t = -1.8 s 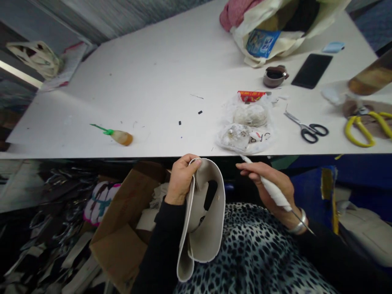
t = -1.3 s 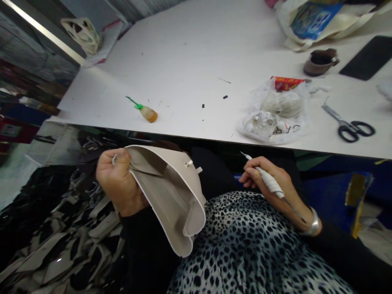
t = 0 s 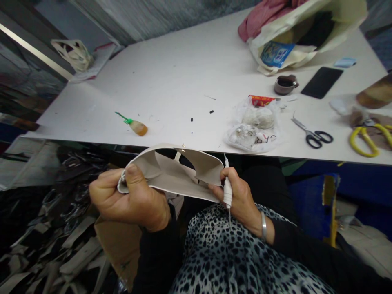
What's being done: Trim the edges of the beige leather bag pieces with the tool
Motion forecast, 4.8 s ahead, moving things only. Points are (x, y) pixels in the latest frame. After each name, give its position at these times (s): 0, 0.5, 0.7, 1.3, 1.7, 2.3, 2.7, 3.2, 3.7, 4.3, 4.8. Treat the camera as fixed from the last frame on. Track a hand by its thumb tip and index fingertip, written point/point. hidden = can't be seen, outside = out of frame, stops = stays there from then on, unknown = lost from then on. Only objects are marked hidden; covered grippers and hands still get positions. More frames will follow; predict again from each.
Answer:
beige leather bag piece: (175, 173) (189, 190) (188, 189) (188, 189) (189, 190) (189, 192) (190, 192) (188, 193) (189, 192) (192, 185) (191, 183)
white-wrapped hand tool: (227, 189) (234, 199) (233, 199) (232, 194) (233, 195) (233, 195) (232, 194) (231, 195) (231, 194) (231, 194) (231, 190)
left hand: (134, 165)/(125, 181) (149, 190)/(149, 197) (149, 195)/(146, 203) (145, 195)/(146, 205) (143, 195)/(147, 205) (144, 194)/(147, 206) (144, 194)/(146, 206) (142, 194)/(145, 207) (145, 195)/(148, 206) (162, 199)/(157, 189) (168, 185)/(165, 182)
right hand: (213, 187)/(221, 184) (221, 192)/(224, 189) (218, 190)/(220, 189) (216, 188)/(219, 183) (217, 187)/(220, 182) (216, 188)/(221, 182) (216, 188)/(220, 182) (215, 189)/(220, 182) (215, 189)/(219, 182) (216, 188)/(219, 182) (217, 185)/(221, 180)

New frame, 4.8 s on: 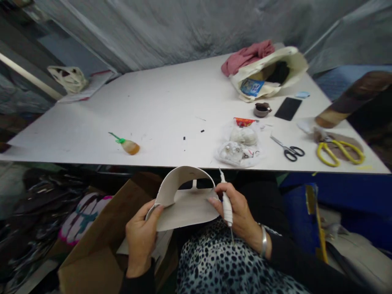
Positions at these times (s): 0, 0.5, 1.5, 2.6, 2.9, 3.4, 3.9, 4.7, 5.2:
beige leather bag piece: (187, 200) (197, 197) (216, 190) (215, 191) (215, 191) (215, 192) (214, 193) (216, 198) (215, 201)
white-wrapped hand tool: (227, 204) (265, 169) (256, 162) (253, 161) (253, 161) (256, 160) (256, 158) (265, 164) (260, 165)
right hand: (212, 200)/(216, 195) (256, 160)/(255, 154) (247, 160)/(245, 153) (245, 156)/(244, 155) (246, 157)/(244, 155) (247, 157)/(245, 152) (247, 158)/(245, 149) (248, 158)/(249, 157) (245, 158)/(245, 159)

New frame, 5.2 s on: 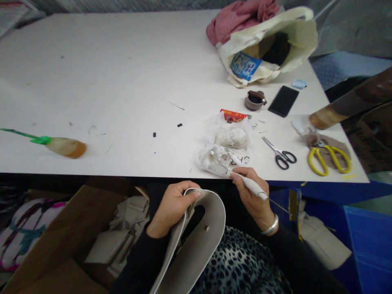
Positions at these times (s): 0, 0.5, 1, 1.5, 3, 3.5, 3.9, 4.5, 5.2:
beige leather bag piece: (194, 238) (190, 248) (189, 251) (189, 251) (139, 293) (99, 274) (112, 264) (148, 250) (150, 261)
white-wrapped hand tool: (252, 186) (253, 183) (242, 189) (241, 202) (254, 243) (209, 268) (201, 256) (210, 247) (210, 262)
left hand: (201, 194)/(201, 195) (203, 197)/(202, 197) (203, 200)/(202, 199) (202, 198)/(201, 198) (106, 216)/(105, 216) outside (9, 284)/outside (73, 260)/(69, 262) (86, 276)/(79, 286)
right hand: (233, 176)/(233, 175) (233, 181)/(230, 183) (221, 189)/(220, 192) (217, 202)/(214, 199) (231, 229)/(230, 222) (183, 284)/(195, 263) (174, 270)/(197, 249) (195, 250)/(203, 247) (192, 262)/(202, 259)

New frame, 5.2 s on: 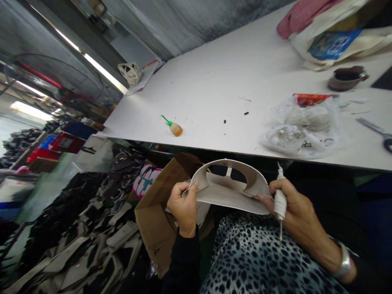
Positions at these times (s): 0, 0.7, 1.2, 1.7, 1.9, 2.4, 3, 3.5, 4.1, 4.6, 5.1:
beige leather bag piece: (230, 187) (230, 187) (231, 185) (226, 204) (222, 211) (232, 194) (256, 187) (257, 185) (260, 190) (262, 195) (260, 191)
white-wrapped hand tool: (280, 200) (280, 199) (285, 196) (280, 187) (277, 185) (276, 165) (345, 150) (329, 149) (339, 148) (334, 153) (330, 159)
left hand: (195, 183)/(191, 187) (198, 183)/(194, 185) (197, 190)/(193, 191) (220, 170)/(218, 154) (248, 173)/(257, 160) (261, 164)/(267, 158) (280, 156)/(277, 158) (280, 158)/(278, 159) (283, 162)/(280, 162) (286, 167)/(283, 168) (280, 162)/(275, 163)
right hand: (262, 196)/(272, 198) (261, 196)/(271, 196) (266, 190)/(275, 191) (259, 180)/(264, 180) (256, 177)/(260, 178) (266, 158)/(265, 157) (316, 142)/(313, 142) (306, 141)/(305, 141) (312, 145)/(307, 151) (305, 152)/(302, 159) (308, 153)/(301, 156)

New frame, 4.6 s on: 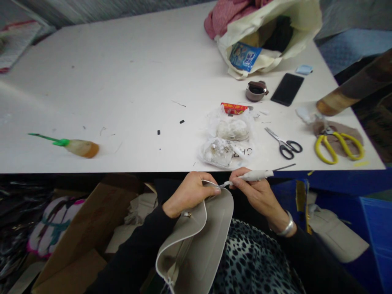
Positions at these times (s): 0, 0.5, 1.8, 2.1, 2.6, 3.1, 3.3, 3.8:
beige leather bag piece: (199, 238) (197, 234) (183, 244) (182, 245) (182, 245) (185, 257) (184, 264) (185, 292)
white-wrapped hand tool: (252, 176) (251, 181) (244, 177) (243, 177) (239, 203) (242, 233) (265, 228) (220, 213)
left hand: (220, 192)/(218, 192) (214, 187)/(211, 188) (207, 189)/(202, 190) (208, 190)/(202, 190) (205, 187)/(201, 187) (207, 194)/(203, 191) (207, 197)/(202, 194) (206, 208)/(202, 208)
right hand: (233, 177)/(231, 182) (235, 176)/(231, 178) (223, 181)/(220, 184) (221, 182)/(219, 185) (215, 199)/(214, 197) (220, 217)/(215, 214) (234, 210)/(225, 202) (198, 225)/(210, 207)

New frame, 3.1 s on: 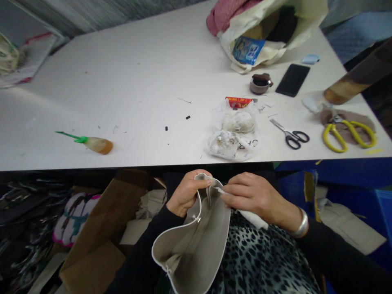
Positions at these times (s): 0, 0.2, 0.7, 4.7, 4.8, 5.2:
beige leather bag piece: (196, 237) (195, 242) (198, 265) hidden hidden hidden
white-wrapped hand tool: (249, 215) (271, 207) (228, 197) hidden (165, 169) (163, 169)
left hand: (215, 182)/(210, 180) (215, 184)/(210, 183) (214, 194)/(210, 194) unknown
right hand: (228, 201)/(223, 199) (241, 193)/(233, 185) (208, 208)/(218, 192) unknown

